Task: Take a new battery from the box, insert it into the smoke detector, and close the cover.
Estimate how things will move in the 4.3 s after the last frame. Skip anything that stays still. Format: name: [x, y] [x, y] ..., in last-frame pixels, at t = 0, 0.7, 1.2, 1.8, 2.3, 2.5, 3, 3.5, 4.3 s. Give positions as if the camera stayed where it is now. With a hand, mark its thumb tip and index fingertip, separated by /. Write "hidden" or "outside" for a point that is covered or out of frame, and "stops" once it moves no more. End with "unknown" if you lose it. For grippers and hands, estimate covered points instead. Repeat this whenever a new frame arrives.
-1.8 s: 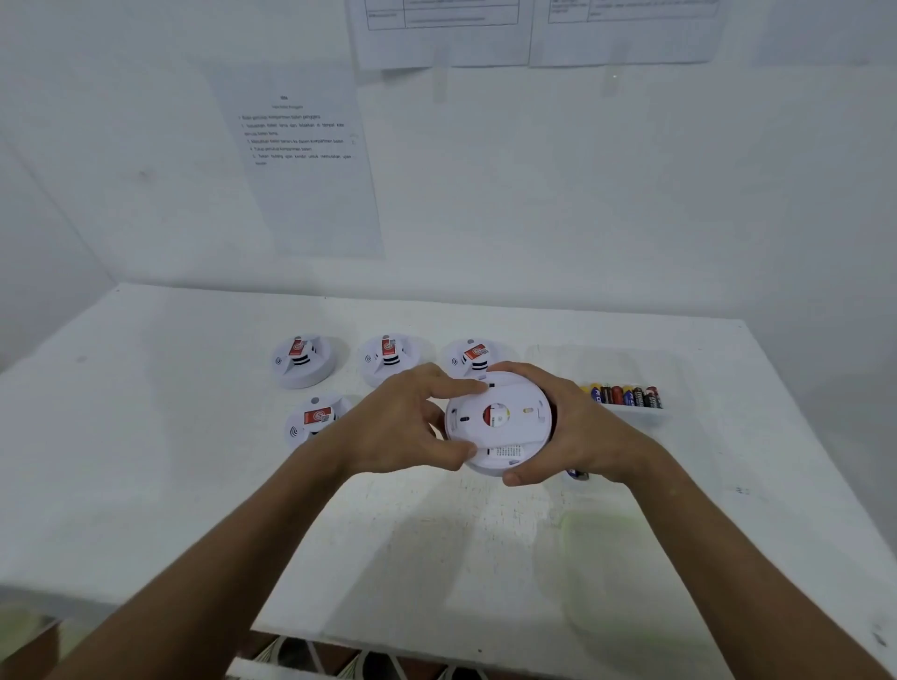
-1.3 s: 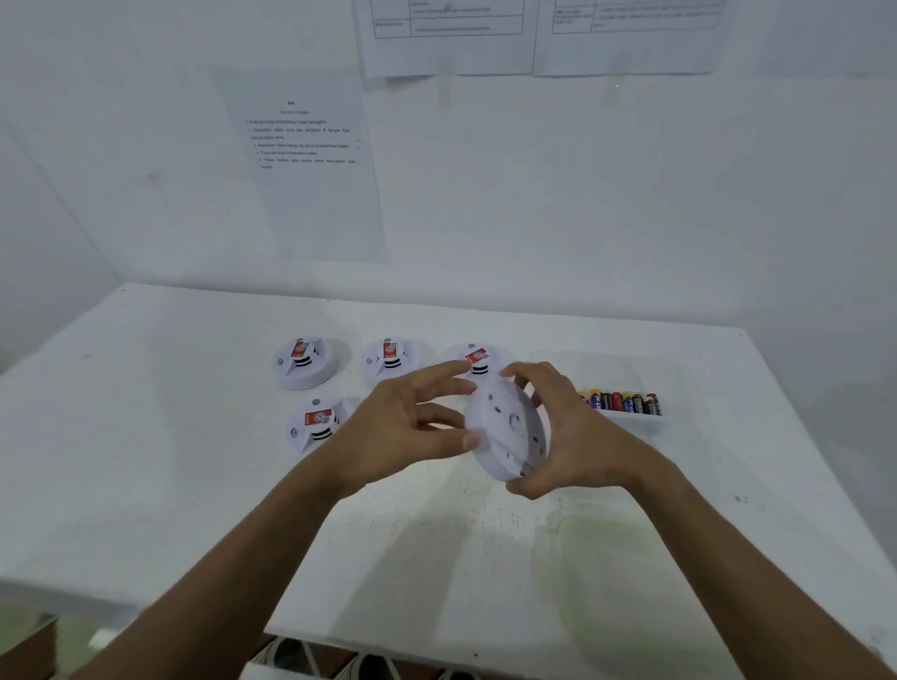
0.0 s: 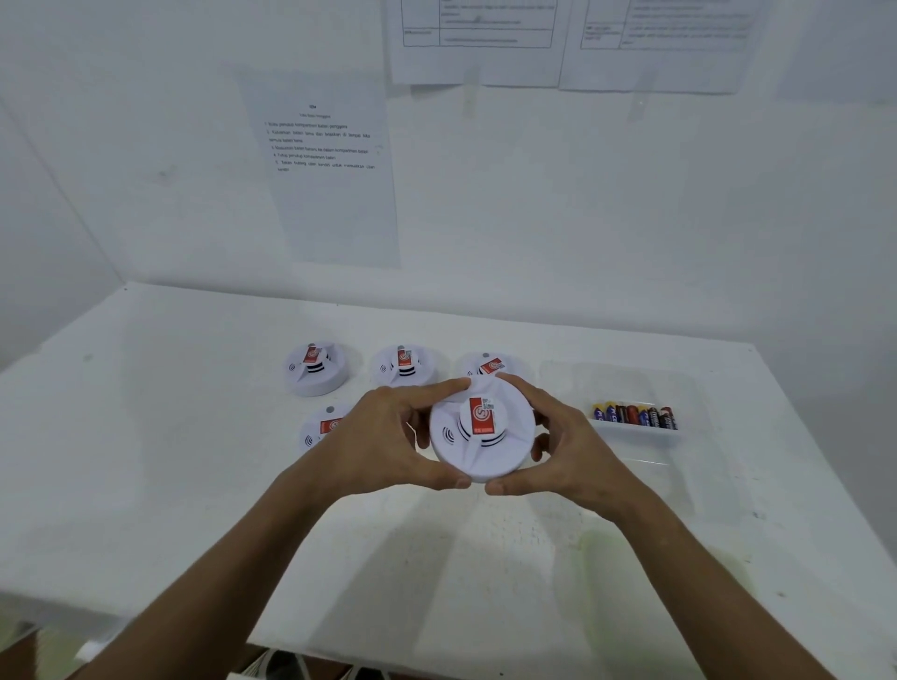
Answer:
white round smoke detector: [482, 426] [442, 454] [429, 459] [440, 457] [431, 452] [431, 451] [436, 444] stops
left hand: [468, 475]/[473, 378] [417, 503]/[439, 401] [405, 509]/[424, 406] [416, 506]/[435, 400] [408, 501]/[429, 394] [409, 501]/[430, 396] [412, 492]/[428, 388] [420, 484]/[433, 397] [427, 482]/[435, 425]
right hand: [485, 489]/[490, 377] [435, 518]/[458, 404] [428, 524]/[446, 411] [438, 521]/[453, 402] [430, 514]/[446, 401] [430, 511]/[446, 399] [437, 505]/[451, 394] [434, 498]/[458, 396] [426, 493]/[451, 429]

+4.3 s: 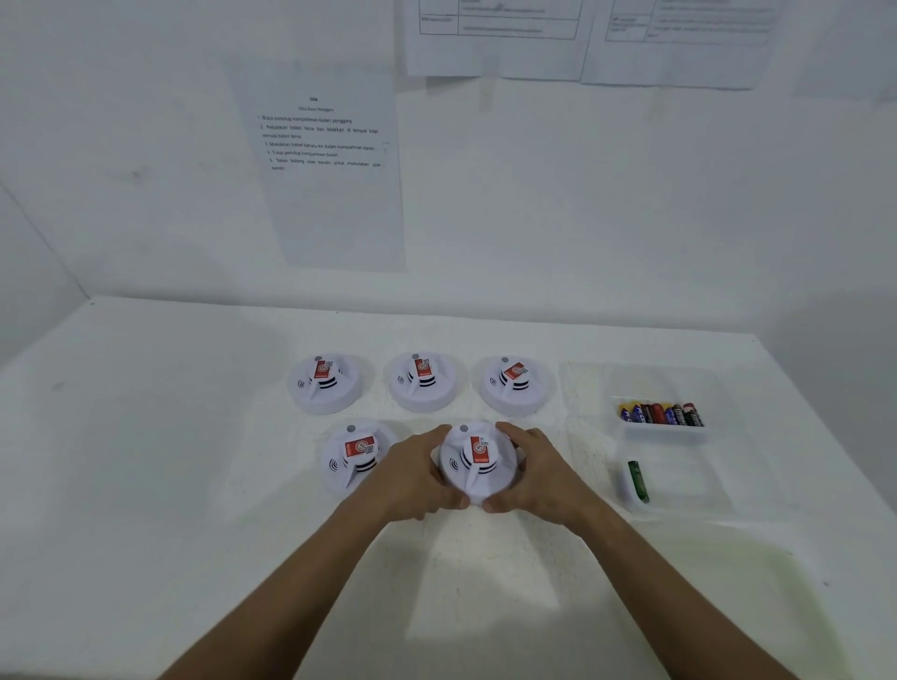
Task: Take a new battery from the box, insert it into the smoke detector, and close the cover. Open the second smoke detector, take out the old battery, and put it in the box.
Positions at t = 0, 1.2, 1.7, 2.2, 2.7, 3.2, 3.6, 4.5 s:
white round smoke detector: [357, 456] [342, 462] [424, 449] [625, 453] [678, 456] [689, 456] [693, 481] [681, 491]
white smoke detector cover plate: hidden hidden [409, 447] [611, 445] [660, 448] [670, 446] [673, 472] [662, 481]
left hand: [469, 501]/[468, 438] [341, 508]/[327, 477] [397, 472]/[403, 398] [572, 482]/[565, 398] [628, 482]/[619, 412] [639, 487]/[624, 403] [631, 504]/[616, 429] [634, 526]/[594, 445]
right hand: [471, 513]/[484, 441] [348, 515]/[375, 440] [427, 505]/[426, 392] [598, 516]/[583, 388] [621, 516]/[617, 396] [634, 520]/[624, 393] [643, 536]/[622, 416] [636, 545]/[611, 431]

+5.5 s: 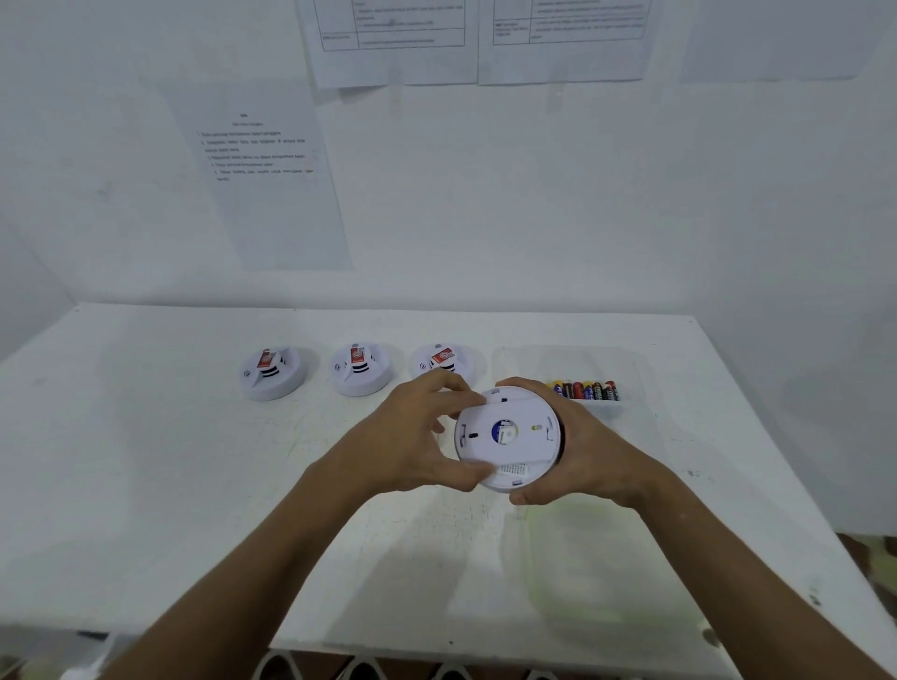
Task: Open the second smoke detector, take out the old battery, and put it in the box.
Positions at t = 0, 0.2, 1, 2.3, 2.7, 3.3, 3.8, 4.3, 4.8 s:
white round smoke detector: [509, 437] [505, 439] [567, 425] [562, 449] [588, 434] [657, 405] [664, 421] stops
white smoke detector cover plate: [506, 432] [501, 435] [455, 478] [469, 503] stops
black AA battery: hidden hidden [534, 416] [527, 443] [558, 418] [597, 364] [561, 444] [566, 459] [566, 459]
blue and yellow AA battery: hidden hidden [547, 419] [547, 446] [575, 430] [656, 397] [666, 412] [666, 414] [661, 418]
left hand: [494, 473]/[490, 400] [493, 476]/[482, 416] [455, 515]/[437, 473] [526, 469]/[518, 438] [548, 446]/[563, 425] [579, 364]/[584, 357] [563, 427]/[564, 418] [548, 435]/[557, 435] [599, 411]/[611, 390]
right hand: [514, 497]/[492, 397] [507, 499]/[488, 400] [566, 497]/[556, 384] [571, 510]/[543, 406] [593, 496]/[570, 393] [658, 465]/[647, 370] [671, 479]/[653, 386] [667, 479]/[651, 387] [660, 486]/[647, 388]

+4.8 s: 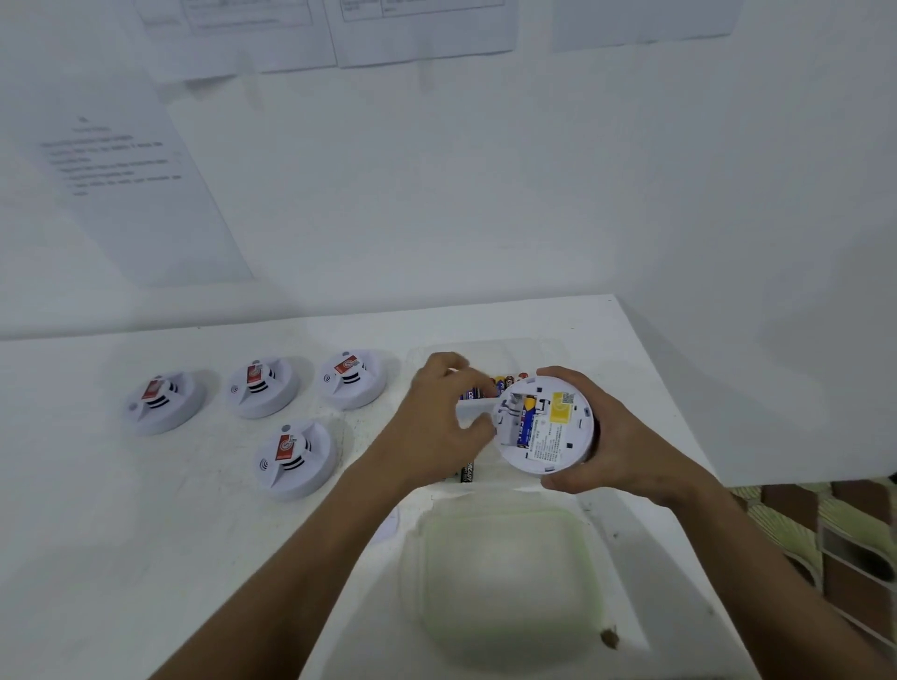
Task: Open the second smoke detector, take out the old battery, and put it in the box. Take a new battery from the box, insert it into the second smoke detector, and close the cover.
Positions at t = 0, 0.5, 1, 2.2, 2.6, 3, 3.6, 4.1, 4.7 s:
white round smoke detector: [544, 425] [536, 435] [546, 422] [560, 421] [561, 413] [557, 408] [545, 394] [556, 397] [568, 396]
blue and yellow AA battery: [527, 422] [518, 434] [526, 415] [473, 465] stops
blue and yellow AA battery: [458, 390] [458, 390] [458, 390] [458, 390] [458, 390] [457, 391] [523, 364] [540, 391] [554, 391]
left hand: [485, 415]/[497, 391] [515, 445]/[524, 404] [536, 411]/[518, 400] [481, 444]/[460, 427] [455, 378]/[445, 363] [464, 396]/[453, 385] [524, 352]/[514, 341] [534, 437]/[542, 359] [460, 356]/[457, 333]
right hand: [547, 489]/[530, 386] [549, 498]/[516, 391] [559, 483]/[524, 383] [569, 479]/[544, 388] [572, 473]/[544, 380] [566, 466]/[541, 373] [552, 453]/[530, 356] [566, 450]/[534, 356] [581, 453]/[550, 362]

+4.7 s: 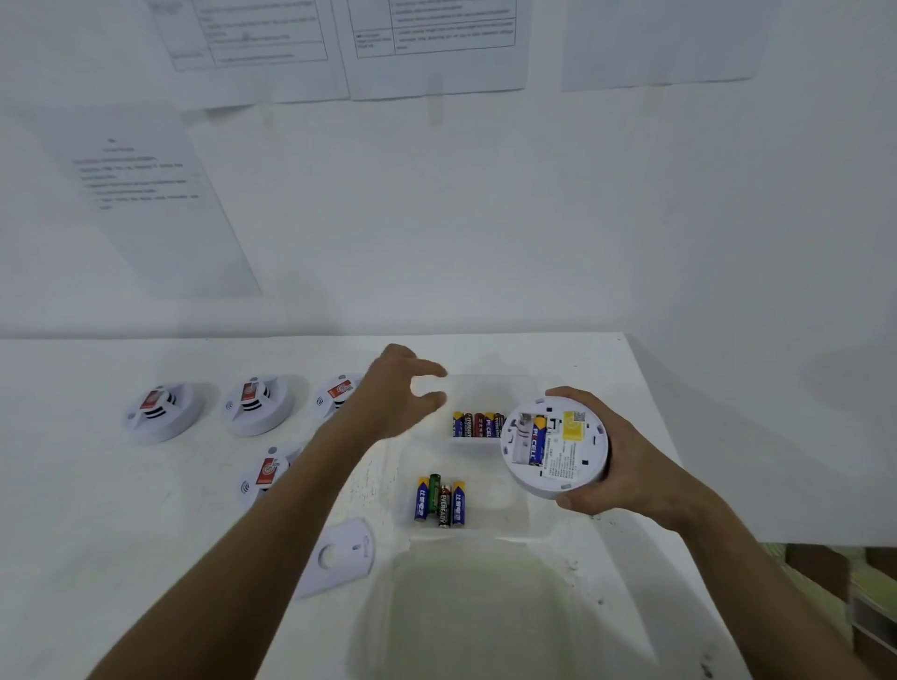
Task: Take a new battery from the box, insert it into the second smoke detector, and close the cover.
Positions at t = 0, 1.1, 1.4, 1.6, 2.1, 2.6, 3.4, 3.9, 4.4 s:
white round smoke detector: [554, 446] [542, 442] [522, 451] [516, 457] [463, 488] [421, 499] [370, 508] [237, 473] [170, 460]
white smoke detector cover plate: [334, 557] [334, 557] [334, 557] [334, 557] [334, 557] [334, 557] [162, 578] [56, 498] outside
blue and yellow AA battery: [538, 440] [525, 436] [504, 444] [495, 453] [442, 489] [396, 501] [346, 515] hidden hidden
blue and yellow AA battery: [458, 423] [457, 358] [482, 419] [478, 447] [426, 487] [382, 502] [334, 515] hidden hidden
left hand: [450, 392]/[449, 367] [463, 364]/[464, 359] [480, 414]/[483, 400] [473, 462]/[471, 447] [439, 521]/[412, 433] [361, 499]/[346, 456] [264, 557]/[234, 533] [214, 513]/[232, 433] [127, 496]/[171, 420]
right hand: [563, 510]/[538, 408] [546, 504]/[531, 404] [525, 516]/[508, 409] [517, 524]/[497, 414] [479, 563]/[445, 443] [431, 576]/[399, 455] [388, 586]/[353, 468] [239, 544]/[245, 414] [165, 525]/[187, 412]

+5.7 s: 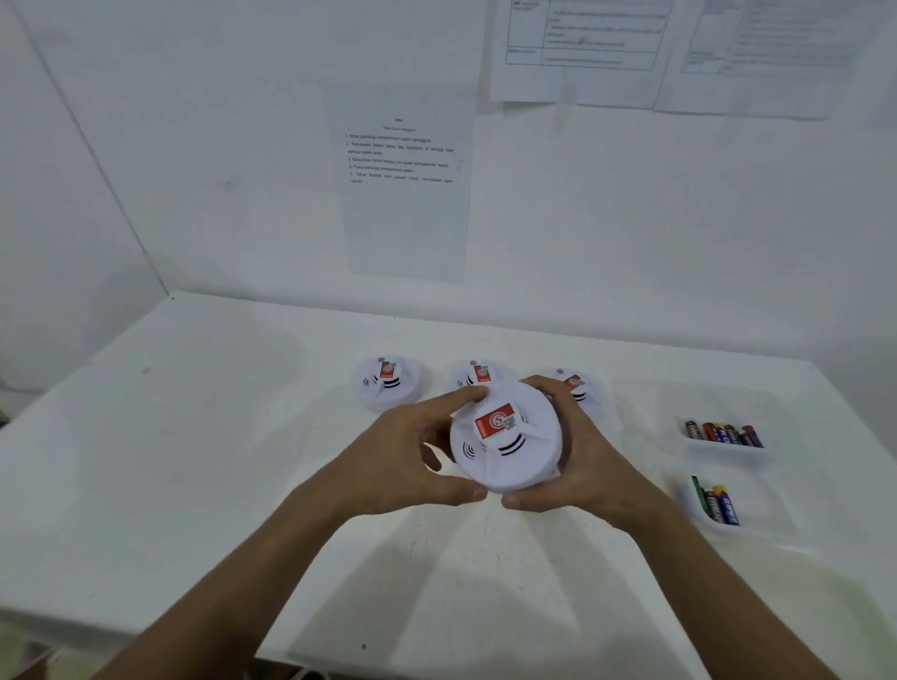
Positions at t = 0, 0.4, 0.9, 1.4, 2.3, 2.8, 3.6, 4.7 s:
white round smoke detector: [506, 436] [499, 435] [498, 430] [497, 427] [487, 422] [481, 418] [466, 420] [428, 443]
left hand: [484, 492]/[488, 387] [479, 484]/[490, 386] [476, 479]/[491, 381] [472, 472]/[489, 377] [466, 464]/[477, 371] [459, 460]/[471, 368] [442, 463]/[456, 370] [413, 480]/[428, 425]
right hand: [507, 501]/[512, 396] [497, 492]/[504, 385] [497, 489]/[505, 382] [493, 484]/[503, 376] [482, 480]/[493, 373] [475, 477]/[488, 369] [462, 479]/[474, 376] [423, 494]/[445, 414]

